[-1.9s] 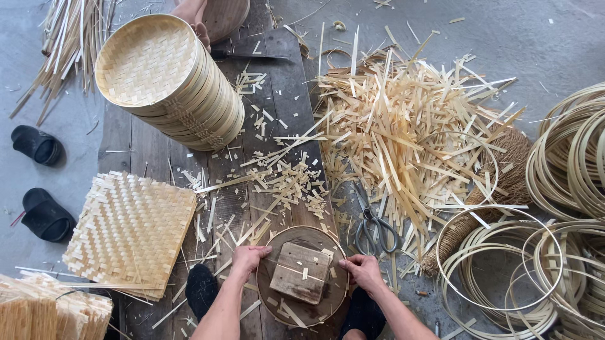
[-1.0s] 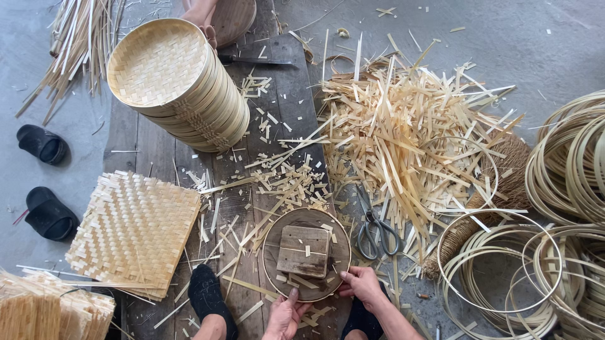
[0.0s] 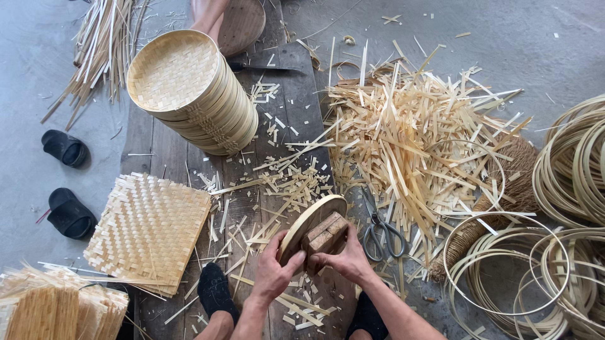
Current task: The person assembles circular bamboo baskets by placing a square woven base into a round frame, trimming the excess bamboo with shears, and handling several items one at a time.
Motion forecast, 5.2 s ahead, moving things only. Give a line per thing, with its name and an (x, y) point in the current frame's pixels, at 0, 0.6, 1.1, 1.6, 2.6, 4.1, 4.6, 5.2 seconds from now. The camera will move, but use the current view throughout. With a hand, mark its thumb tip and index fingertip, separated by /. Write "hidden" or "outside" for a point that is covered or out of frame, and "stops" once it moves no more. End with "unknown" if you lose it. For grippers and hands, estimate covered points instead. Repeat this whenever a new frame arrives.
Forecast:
round wooden mold with block handle: (318, 233) (329, 226) (321, 236) (295, 237) stops
round woven bamboo tray: (308, 225) (324, 218) (244, 219) (299, 239) (284, 142) (173, 66) stops
square woven bamboo mat: (148, 229) (148, 229) (148, 229) (148, 229) (148, 229) (148, 229) (141, 221) (135, 223)
left hand: (301, 253)/(287, 231) (305, 230)/(304, 215) (189, 209)/(198, 213) (255, 214)/(259, 218) (244, 178)/(247, 176) (192, 255)/(170, 243) (169, 259)/(162, 257) (163, 90)/(141, 101)
right hand: (313, 262)/(343, 219) (317, 258)/(357, 210) (344, 246)/(336, 240) (357, 275)/(356, 266) (354, 279)/(356, 278) (358, 276)/(361, 274) (325, 283)/(331, 296) (340, 289)/(341, 290)

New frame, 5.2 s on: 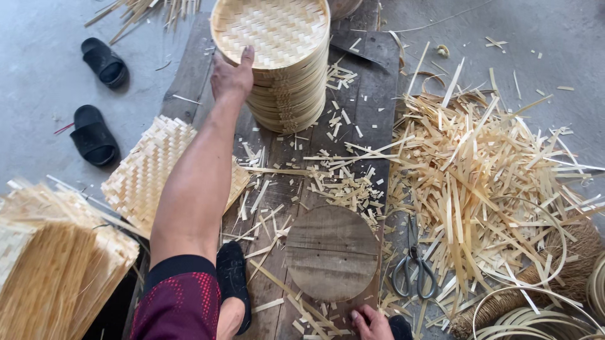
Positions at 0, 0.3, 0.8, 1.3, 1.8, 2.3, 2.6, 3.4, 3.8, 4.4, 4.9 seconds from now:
round woven bamboo tray: (270, 26) (266, 26) (263, 30) (269, 28) (268, 28) (328, 58) (370, 224) (342, 250) stops
left hand: (249, 51)/(218, 53) (232, 51)/(226, 53) (239, 51)/(214, 44) (283, 67)/(287, 63) (278, 63)/(284, 66) (308, 124)/(320, 123) (335, 277)/(353, 267) (340, 275)/(331, 251) (307, 236)/(305, 234) (305, 240)/(304, 236) (304, 242)/(304, 238)
right hand: (352, 311)/(352, 312) (350, 318)/(349, 311) (351, 321)/(350, 314) (352, 325)/(351, 318) (350, 324)/(349, 318) (378, 298)/(372, 296) (422, 265)/(409, 255) (394, 266)/(390, 266) (392, 265)/(388, 267) (392, 267)/(388, 259) (392, 266)/(385, 259)

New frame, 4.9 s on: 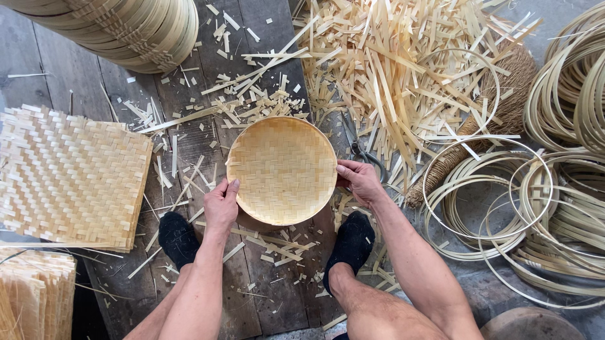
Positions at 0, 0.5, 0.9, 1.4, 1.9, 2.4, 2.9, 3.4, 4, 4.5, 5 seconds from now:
round woven bamboo tray: (282, 171) (282, 171) (281, 171) (279, 170) (278, 172) (279, 171) (287, 152) outside outside outside outside
square woven bamboo mat: (73, 177) (73, 177) (73, 177) (73, 177) (73, 177) (73, 177) (73, 177) (73, 177) (73, 177) (73, 177) (65, 162)
left hand: (238, 181)/(239, 176) (238, 180)/(239, 174) (232, 178)/(233, 175) (223, 163)/(225, 160) (223, 164)/(221, 160) (224, 164)/(219, 158) (271, 206)/(279, 192) outside outside (154, 140)/(104, 111) (118, 200)/(114, 198)
right hand: (339, 167)/(332, 161) (340, 163)/(331, 158) (337, 160)/(330, 157) (331, 165)/(324, 163) (330, 167)/(324, 171) (327, 173)/(321, 170) (335, 204)/(334, 199) stops

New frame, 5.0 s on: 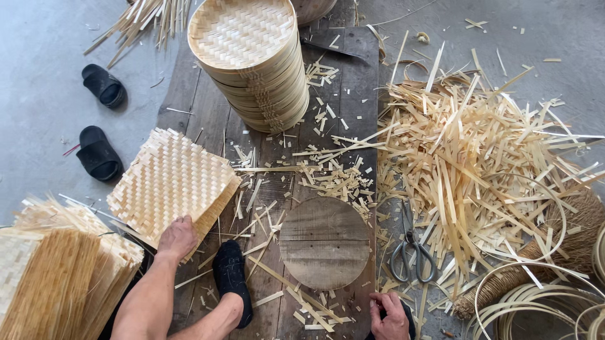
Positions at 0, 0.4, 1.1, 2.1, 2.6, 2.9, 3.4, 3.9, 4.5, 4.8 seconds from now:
square woven bamboo mat: (172, 187) (173, 183) (331, 243) (341, 238) stops
thin bamboo hoop: (541, 312) (541, 312) (541, 312) (541, 312) (587, 209) outside outside outside outside outside
left hand: (192, 229)/(189, 226) (190, 220)/(192, 210) (309, 279)/(301, 248) (279, 234)/(257, 222) (260, 231)/(239, 220) (323, 218)/(312, 202) (389, 291)/(397, 271) (363, 258)/(356, 308) (279, 218)/(291, 237) (295, 213)/(291, 239)
right hand: (373, 304)/(372, 296) (371, 298)/(370, 290) (367, 250)/(369, 244) (468, 247)/(471, 247) (536, 238)/(533, 237) (567, 229)/(558, 236) (448, 320)/(448, 295) (366, 313)/(378, 305) (489, 251)/(451, 246) (461, 243)/(429, 247)

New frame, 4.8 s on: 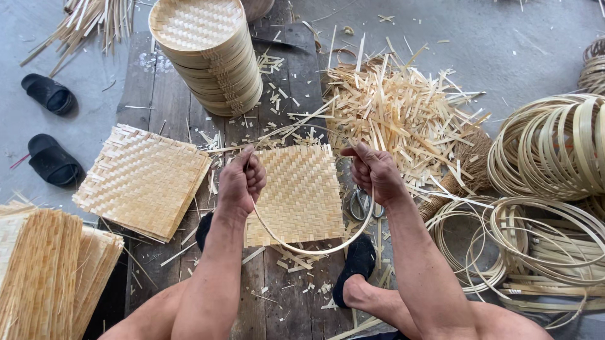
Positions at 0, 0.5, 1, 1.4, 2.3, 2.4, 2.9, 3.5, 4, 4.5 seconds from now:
thin bamboo hoop: (310, 189) (300, 174) (291, 195) (292, 192) (294, 196) (296, 196) (294, 195) (298, 193) (297, 196) (296, 187)
left hand: (248, 147)/(247, 168) (232, 141)/(237, 158) (251, 196)/(248, 194) (255, 196)/(252, 194) (257, 199)/(252, 197) (257, 200)/(251, 196) (256, 199)/(251, 197) (290, 161)/(292, 157) (289, 157)/(292, 159) (299, 152)/(293, 162)
right hand: (362, 145)/(346, 156) (363, 154)/(357, 173) (328, 185)/(333, 181) (330, 185)/(333, 182) (331, 186)/(335, 183) (331, 186)/(335, 184) (330, 184)/(334, 180) (278, 233)/(278, 207) (278, 232)/(281, 209) (304, 154)/(305, 157)

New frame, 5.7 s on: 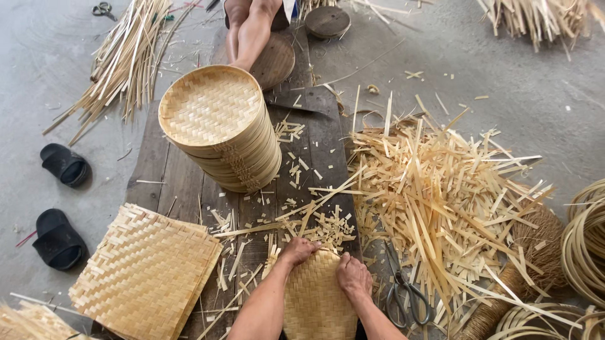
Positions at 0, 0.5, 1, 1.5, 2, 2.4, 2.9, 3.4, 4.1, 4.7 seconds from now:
round wooden mold with block handle: hidden hidden hidden hidden hidden (325, 267) (306, 307) (308, 318) (317, 334) outside
square woven bamboo mat: (318, 297) (316, 299) (315, 301) (320, 294) (319, 296) (325, 267) (303, 307) (303, 316) (317, 328) outside
thin bamboo hoop: (318, 298) (318, 298) (319, 297) (320, 296) (319, 298) (327, 275) hidden hidden hidden hidden
metal shears: (403, 290) (403, 290) (403, 290) (403, 290) (403, 290) (403, 290) (403, 290) (397, 316) outside outside
flat bamboo strip: hidden hidden hidden hidden hidden hidden (273, 335) (225, 265) stops
left hand: (319, 243)/(310, 256) (285, 254)/(283, 248) (279, 259)/(281, 270) (277, 257)/(277, 269) (280, 254)/(284, 275) (315, 273)/(298, 265) outside/(293, 339) outside/(307, 289) (311, 300)/(302, 292) (326, 304)/(325, 288)
right hand: (347, 254)/(343, 271) (291, 251)/(302, 253) (287, 256)/(301, 258) (479, 304)/(489, 297) outside outside outside/(408, 331) outside/(404, 329) (378, 281)/(369, 288) (339, 300)/(339, 295)

